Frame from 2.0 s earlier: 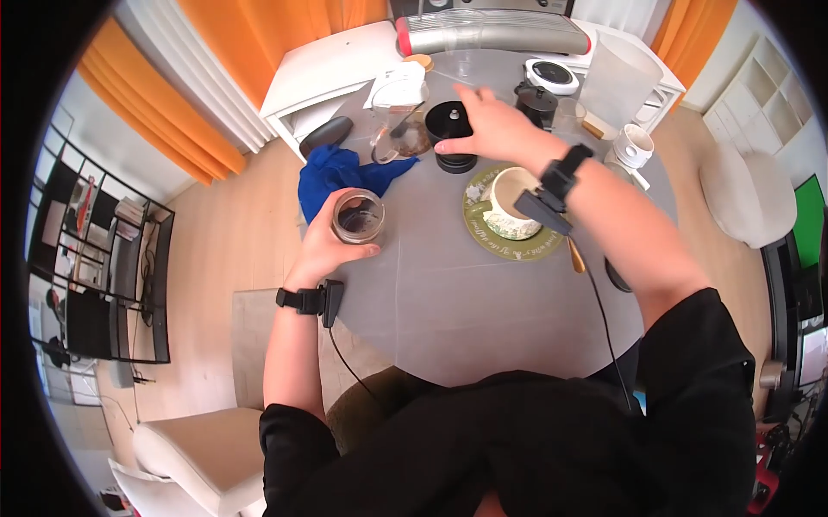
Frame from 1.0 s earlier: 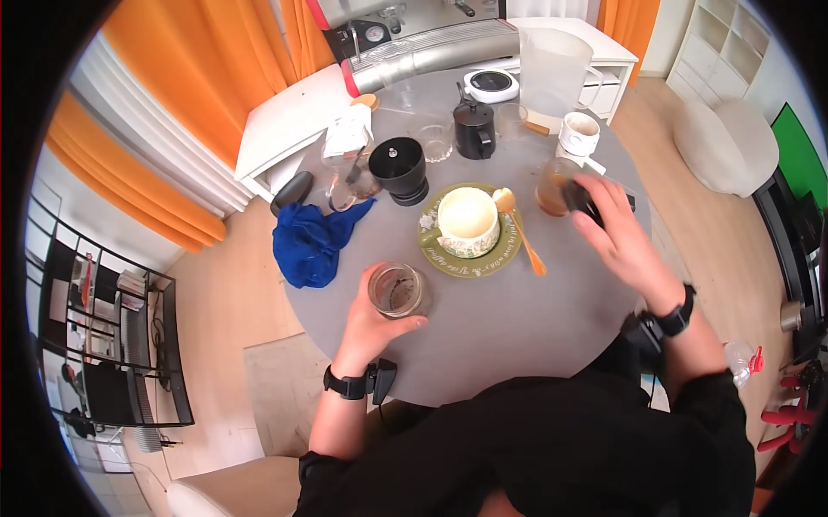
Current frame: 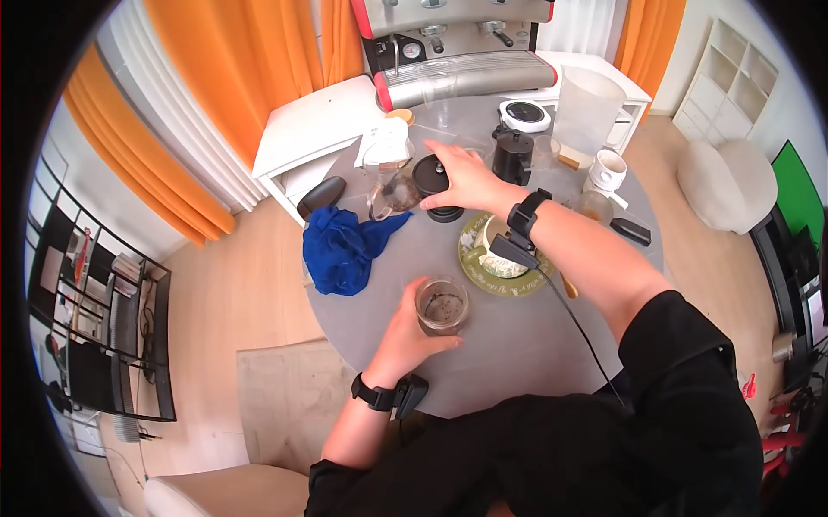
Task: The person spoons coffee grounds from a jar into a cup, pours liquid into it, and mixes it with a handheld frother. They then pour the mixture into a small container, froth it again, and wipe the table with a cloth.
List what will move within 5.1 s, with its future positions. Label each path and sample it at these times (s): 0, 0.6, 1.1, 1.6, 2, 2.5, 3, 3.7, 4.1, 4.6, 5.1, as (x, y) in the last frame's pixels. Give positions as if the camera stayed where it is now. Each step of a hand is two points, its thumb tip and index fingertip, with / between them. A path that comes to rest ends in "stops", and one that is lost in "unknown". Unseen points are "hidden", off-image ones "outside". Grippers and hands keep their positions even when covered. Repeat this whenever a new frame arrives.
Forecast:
small clear glass grinder jar: (441, 309) (456, 322) (475, 324) (478, 338) (445, 322) (469, 344) (472, 340) (472, 336) (439, 312) (445, 316) (450, 320)
long gold spoon: (565, 279) (565, 279) (565, 279) (564, 257) (624, 238) (519, 337) (515, 332) (539, 310) (562, 229) (540, 253) (539, 256)
left hand: (461, 344)/(431, 278) (459, 344)/(439, 276) (476, 351)/(466, 282) (465, 355)/(464, 298) (449, 347)/(432, 281) (474, 366)/(466, 299) (463, 370)/(461, 297) (464, 365)/(457, 290) (452, 348)/(420, 280) (455, 351)/(426, 282) (457, 353)/(433, 282)
right hand: (423, 206)/(427, 147) (641, 247)/(645, 226) (630, 252)/(633, 248) (563, 279)/(565, 260) (662, 258)/(649, 250) (553, 361)/(533, 340) (540, 319)/(527, 323) (575, 290)/(561, 298) (588, 249)/(581, 235) (574, 281)/(558, 257) (581, 282)/(564, 259)

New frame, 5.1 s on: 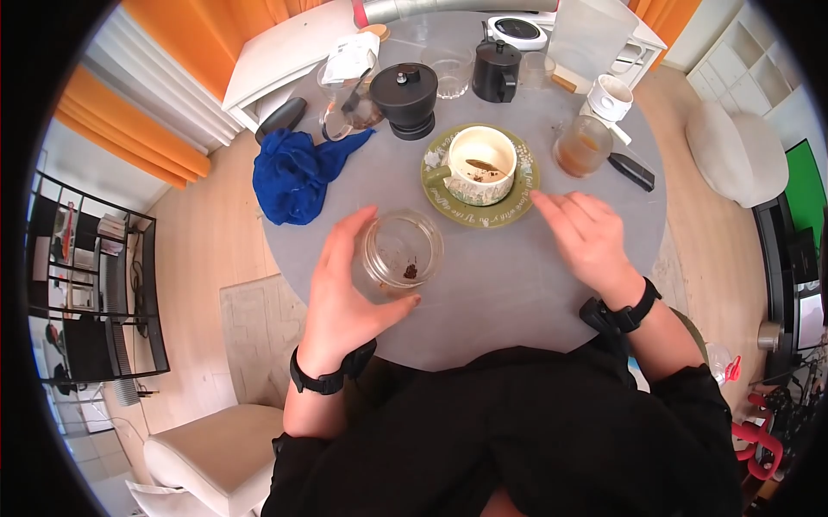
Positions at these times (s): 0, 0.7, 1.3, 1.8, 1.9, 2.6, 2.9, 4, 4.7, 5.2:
small clear glass grinder jar: (396, 256) (403, 260) (406, 265) (343, 234) (341, 230) (347, 182) (361, 177) (358, 180) (368, 173) (368, 173)
round black grinder lid: (404, 84) (404, 84) (404, 84) (386, 87) (386, 88) (309, 61) (309, 113) (309, 125) (321, 111) (321, 111)
black coffee grinder body: (409, 110) (409, 110) (409, 110) (402, 111) (401, 112) (326, 107) (335, 142) (336, 151) (341, 140) (341, 140)
ribbed drinking glass: (582, 147) (582, 147) (582, 147) (582, 147) (582, 147) (582, 147) (582, 147) (582, 147) (582, 147) (607, 149)
left hand: (405, 296)/(375, 210) (406, 301)/(383, 212) (411, 305)/(389, 221) (366, 280)/(322, 204) (363, 275)/(319, 200) (371, 215)/(328, 162) (380, 197)/(343, 153) (360, 206)/(346, 139) (347, 229)/(324, 197) (476, 217)/(422, 150)
right hand: (565, 221)/(544, 189) (536, 176)/(527, 162) (625, 133)/(623, 121) (382, 133)/(374, 61) (383, 127)/(377, 60) (297, 121)/(283, 32) (315, 155)/(283, 89) (338, 152)/(277, 129) (609, 201)/(618, 125) (597, 181)/(619, 134)

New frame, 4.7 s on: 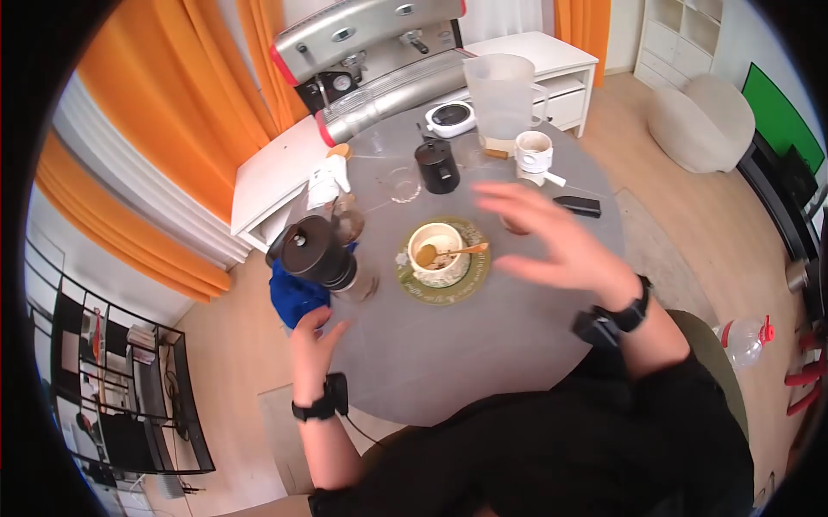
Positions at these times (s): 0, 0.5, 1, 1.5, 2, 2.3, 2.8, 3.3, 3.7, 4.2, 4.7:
long gold spoon: (453, 252) (453, 252) (453, 252) (453, 252) (453, 252) (453, 252) (453, 252) (453, 252) (453, 252) (453, 252) (451, 228)
ribbed drinking glass: (515, 220) (522, 206) (520, 205) (503, 209) (448, 202) (437, 210) (418, 215) (414, 203) (491, 210) (470, 214) (470, 214)
left hand: (348, 327)/(327, 305) (439, 297)/(389, 255) (440, 291)/(400, 248) (417, 281)/(401, 267) (411, 277)/(405, 276) (413, 276)/(406, 281) (413, 276)/(409, 286) (413, 272)/(417, 290) (406, 267)/(413, 291) stops
right hand: (506, 259)/(487, 201) (536, 233)/(544, 183) (512, 229)/(524, 183) (502, 230)/(505, 181) (473, 219)/(444, 177) (476, 221)/(433, 187) (460, 204)/(424, 201) (454, 203)/(428, 178) (505, 226)/(512, 183) (511, 247)/(523, 190) (450, 218)/(448, 214)

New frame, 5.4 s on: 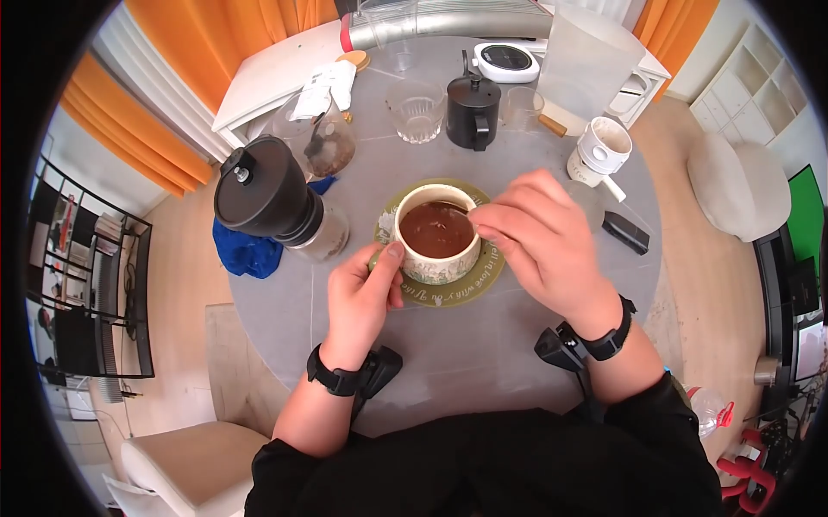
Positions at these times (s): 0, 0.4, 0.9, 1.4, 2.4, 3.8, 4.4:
long gold spoon: (466, 212) (478, 233) (487, 227) (479, 214) (483, 230) (535, 161) (507, 251)
patterned white cup with green handle: (437, 233) (439, 232) (443, 235) (442, 236) (442, 237) (408, 210) (408, 211)
right hand: (484, 233)/(481, 219) (486, 240)/(486, 227) (492, 230)/(492, 220) (487, 230)/(488, 217) (483, 248)/(485, 230) (582, 194)/(580, 181) (530, 266)/(536, 252)

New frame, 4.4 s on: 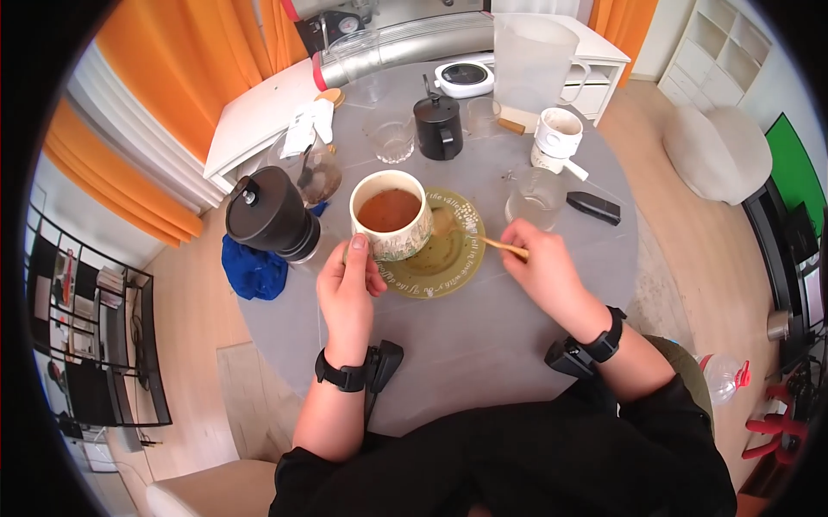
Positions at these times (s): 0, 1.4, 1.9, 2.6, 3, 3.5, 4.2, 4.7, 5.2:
long gold spoon: (484, 240) (466, 244) stops
patterned white cup with green handle: (391, 215) (412, 224) (404, 222) stops
black handheld milk frother: (594, 207) (542, 135) (401, 129) (394, 120) (402, 116) (404, 119) (409, 117) stops
left hand: (354, 236)/(374, 257) (371, 244)/(383, 271) (364, 246)/(383, 264) (366, 246)/(381, 271) (368, 245)/(379, 276) (368, 245)/(379, 275) (370, 246)/(379, 275) (367, 250)/(382, 268) (367, 251)/(381, 268)
right hand: (506, 249)/(509, 236) (561, 171)/(542, 87) (403, 146)/(362, 93) (402, 168)/(341, 118) (397, 170)/(341, 136) (401, 169)/(343, 138) (413, 169)/(357, 134) (414, 152)/(367, 130) (409, 151)/(367, 133)

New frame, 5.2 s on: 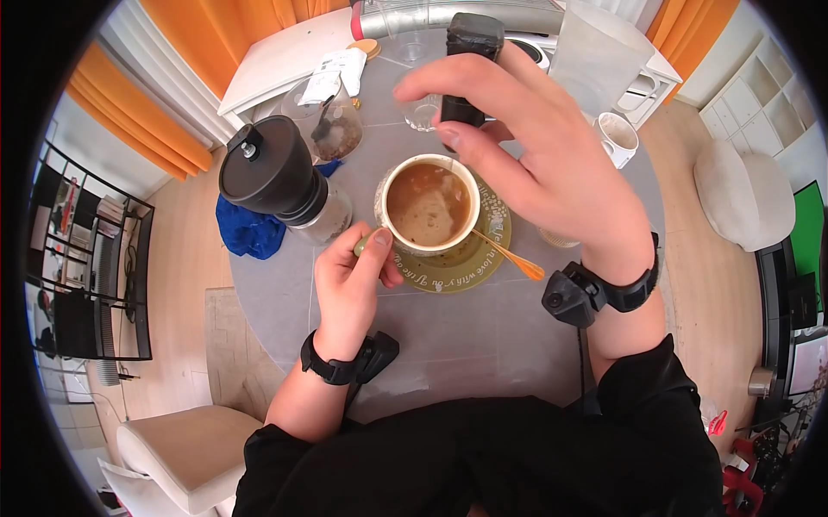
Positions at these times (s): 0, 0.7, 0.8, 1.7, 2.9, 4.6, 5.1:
black handheld milk frother: (468, 80) (452, 78) (442, 91) (448, 85) (459, 77) (461, 77) (455, 83)
right hand: (458, 130)/(409, 96) (442, 129)/(393, 106) (433, 148)/(383, 126) (439, 141)/(394, 120) (442, 139)/(402, 115) (445, 136)/(409, 116) (436, 141)/(405, 121)

